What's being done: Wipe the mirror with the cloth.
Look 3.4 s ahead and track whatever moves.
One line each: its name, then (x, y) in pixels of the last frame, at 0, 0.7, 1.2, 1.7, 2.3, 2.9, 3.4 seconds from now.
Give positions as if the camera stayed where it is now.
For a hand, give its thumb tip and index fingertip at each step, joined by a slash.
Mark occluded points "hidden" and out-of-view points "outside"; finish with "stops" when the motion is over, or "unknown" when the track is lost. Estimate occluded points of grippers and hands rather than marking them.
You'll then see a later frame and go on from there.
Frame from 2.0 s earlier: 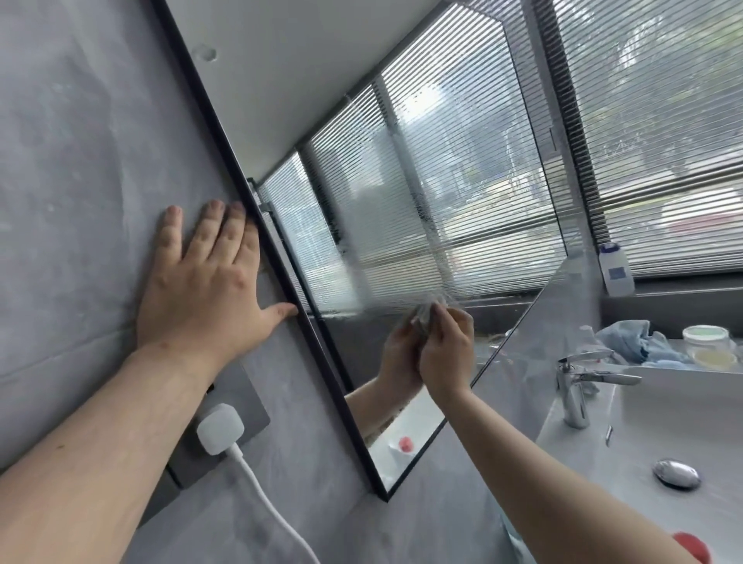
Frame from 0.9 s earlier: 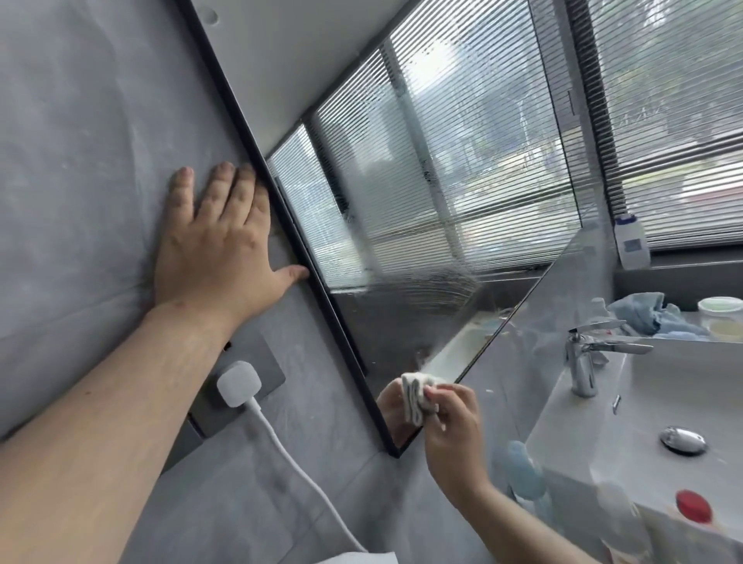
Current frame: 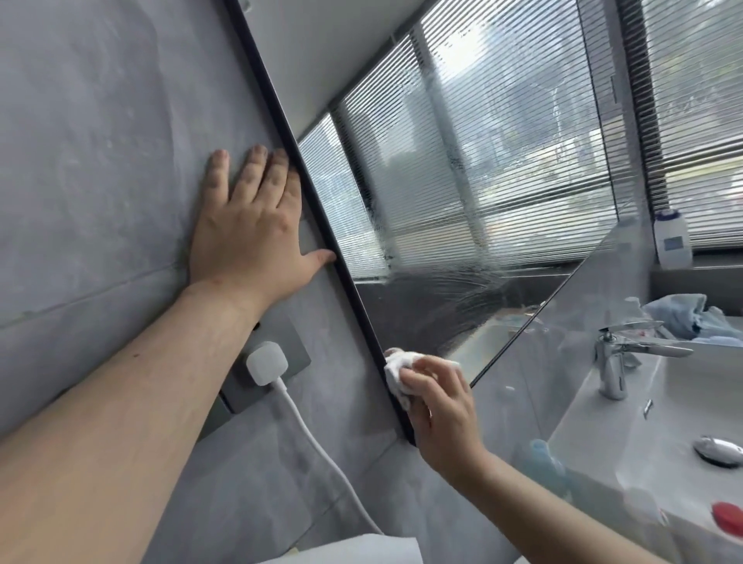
small light gray cloth: (405, 372) (372, 275) (410, 344) (450, 271) (515, 283) (424, 193) (536, 277)
left hand: (335, 248)/(282, 162) (334, 247)/(284, 160) (333, 248)/(282, 165) (330, 248)/(279, 167) (335, 250)/(276, 181) stops
right hand: (416, 384)/(402, 373) (385, 279)/(369, 256) (419, 351)/(412, 339) (450, 274)/(451, 264) (514, 279)/(508, 276) (435, 202)/(429, 182) (535, 276)/(533, 277)

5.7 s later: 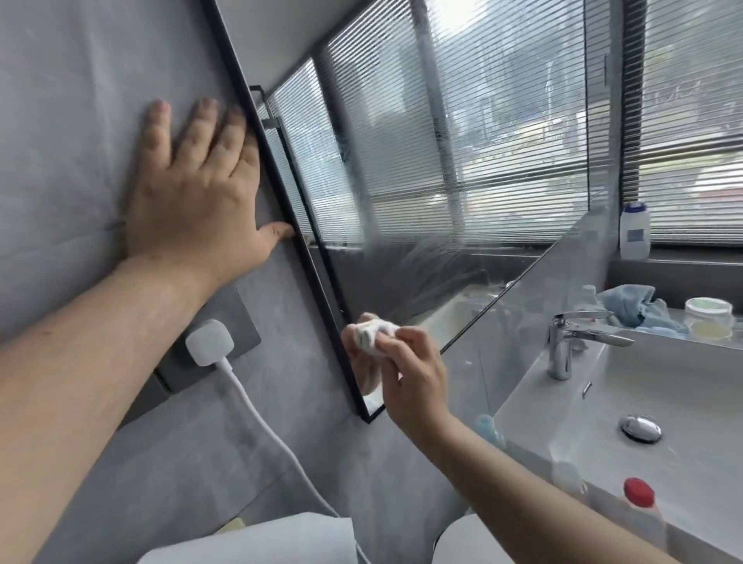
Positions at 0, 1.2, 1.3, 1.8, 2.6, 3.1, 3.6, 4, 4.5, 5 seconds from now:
small light gray cloth: (376, 336) (351, 336) (342, 316) (253, 29) (255, 27) (258, 28) outside outside outside outside
left hand: (260, 200)/(192, 96) (285, 220)/(236, 123) (285, 224)/(237, 129) (211, 1)/outside outside outside outside outside outside outside
right hand: (385, 345)/(377, 337) (350, 340)/(344, 335) (344, 320)/(340, 315) (251, 25)/outside (247, 11)/outside (258, 30)/(239, 7) outside outside outside outside

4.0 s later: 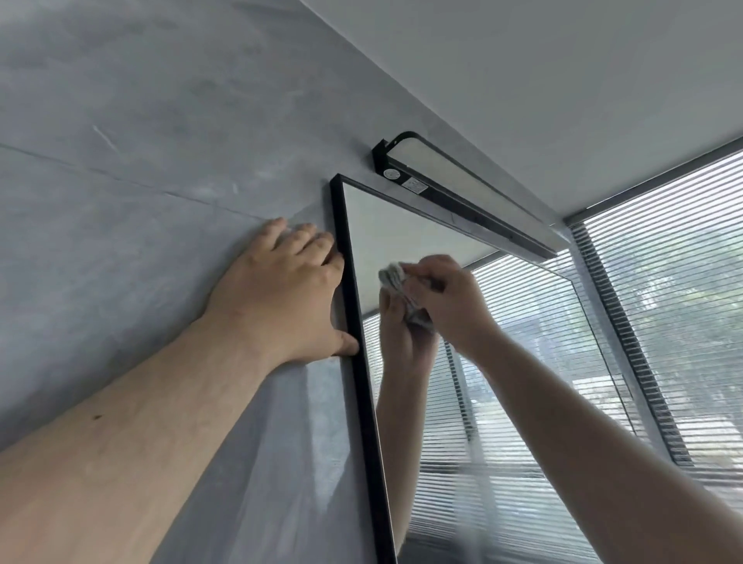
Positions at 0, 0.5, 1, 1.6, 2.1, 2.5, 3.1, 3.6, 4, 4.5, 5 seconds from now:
small light gray cloth: (402, 288) (432, 309) (429, 300) (490, 295) (453, 235) (366, 208) (378, 349) (359, 227) (386, 421) (387, 381) outside
left hand: (372, 337)/(348, 239) (369, 349)/(340, 255) (372, 350)/(344, 252) (377, 352)/(338, 260) (371, 350)/(353, 245) (373, 349)/(323, 276) (368, 355)/(335, 262) (365, 351)/(331, 270) (369, 353)/(340, 263) (376, 390)/(346, 277) (386, 472)/(353, 328)
right hand: (401, 283)/(400, 274) (433, 305)/(431, 294) (429, 288)/(427, 282) (498, 292)/(486, 295) (441, 231)/(432, 227) (374, 218)/(361, 196) (390, 348)/(371, 331) (373, 228)/(358, 212) (407, 419)/(380, 402) (406, 377)/(383, 348) outside/(419, 550)

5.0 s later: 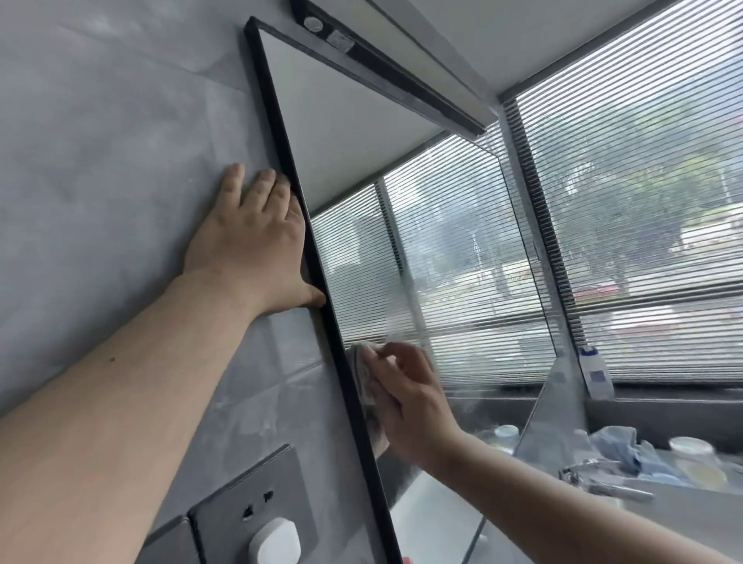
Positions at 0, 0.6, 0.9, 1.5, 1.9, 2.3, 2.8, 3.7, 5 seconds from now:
small light gray cloth: (365, 366) (455, 315) (367, 259) (454, 281) (348, 274) (452, 281) (380, 281) (382, 392) (416, 414)
left hand: (333, 293)/(292, 183) (343, 297)/(295, 187) (340, 298)/(291, 187) (335, 303)/(281, 199) (329, 310)/(277, 204) (335, 303)/(280, 198) (337, 301)/(288, 191) (353, 337)/(297, 218) (350, 337)/(291, 221)
right hand: (375, 372)/(363, 343) (460, 308)/(450, 305) (370, 256)/(362, 241) (458, 283)/(445, 284) (364, 283)/(347, 255) (455, 285)/(445, 285) (387, 283)/(374, 268) (392, 403)/(384, 382) (419, 424)/(410, 405)

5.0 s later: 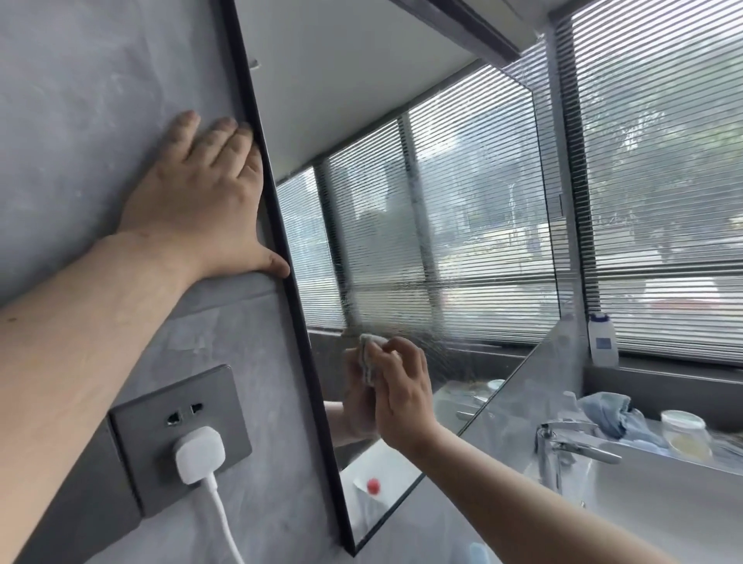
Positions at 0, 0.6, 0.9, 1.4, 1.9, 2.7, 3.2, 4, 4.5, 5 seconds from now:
small light gray cloth: (373, 355) (374, 387) (360, 511) (362, 350) (331, 375) (352, 322) (298, 110) (295, 175) (347, 95) (392, 162)
left hand: (300, 270)/(246, 139) (298, 268)/(241, 144) (286, 269)/(243, 179) (282, 269)/(247, 183) (277, 274)/(244, 190) (280, 275)/(246, 196) (284, 280)/(248, 202) (278, 194)/(232, 62) (278, 191)/(232, 59) (286, 188)/(236, 68)
right hand: (374, 364)/(369, 345) (379, 386)/(375, 377) (366, 527)/(363, 518) (371, 354)/(361, 330) (331, 397)/(314, 375) (345, 350)/(320, 334) (313, 118)/(294, 96) (304, 184)/(282, 167) (351, 92)/(344, 75) (397, 159)/(388, 154)

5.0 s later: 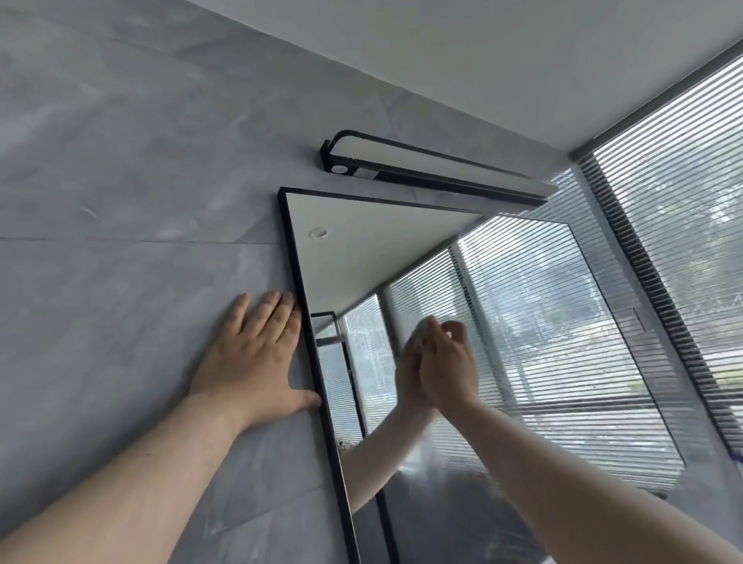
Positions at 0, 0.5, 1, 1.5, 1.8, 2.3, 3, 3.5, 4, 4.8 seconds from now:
small light gray cloth: (428, 334) (368, 420) (478, 422) outside (447, 462) outside (383, 456) (480, 449) (463, 424) (443, 410)
left hand: (331, 389)/(298, 296) (327, 396)/(292, 306) (330, 404)/(293, 308) (331, 403)/(296, 309) (330, 404)/(295, 312) (330, 406)/(294, 314) (328, 406)/(295, 315) (327, 412)/(288, 332) (323, 419)/(292, 335) (314, 377)/(305, 342)
right hand: (432, 333)/(424, 326) (371, 427)/(362, 404) (484, 424)/(484, 408) outside (462, 472)/(448, 450) outside (390, 461)/(379, 435) (487, 461)/(487, 432) (455, 411)/(456, 417) (441, 391)/(431, 391)

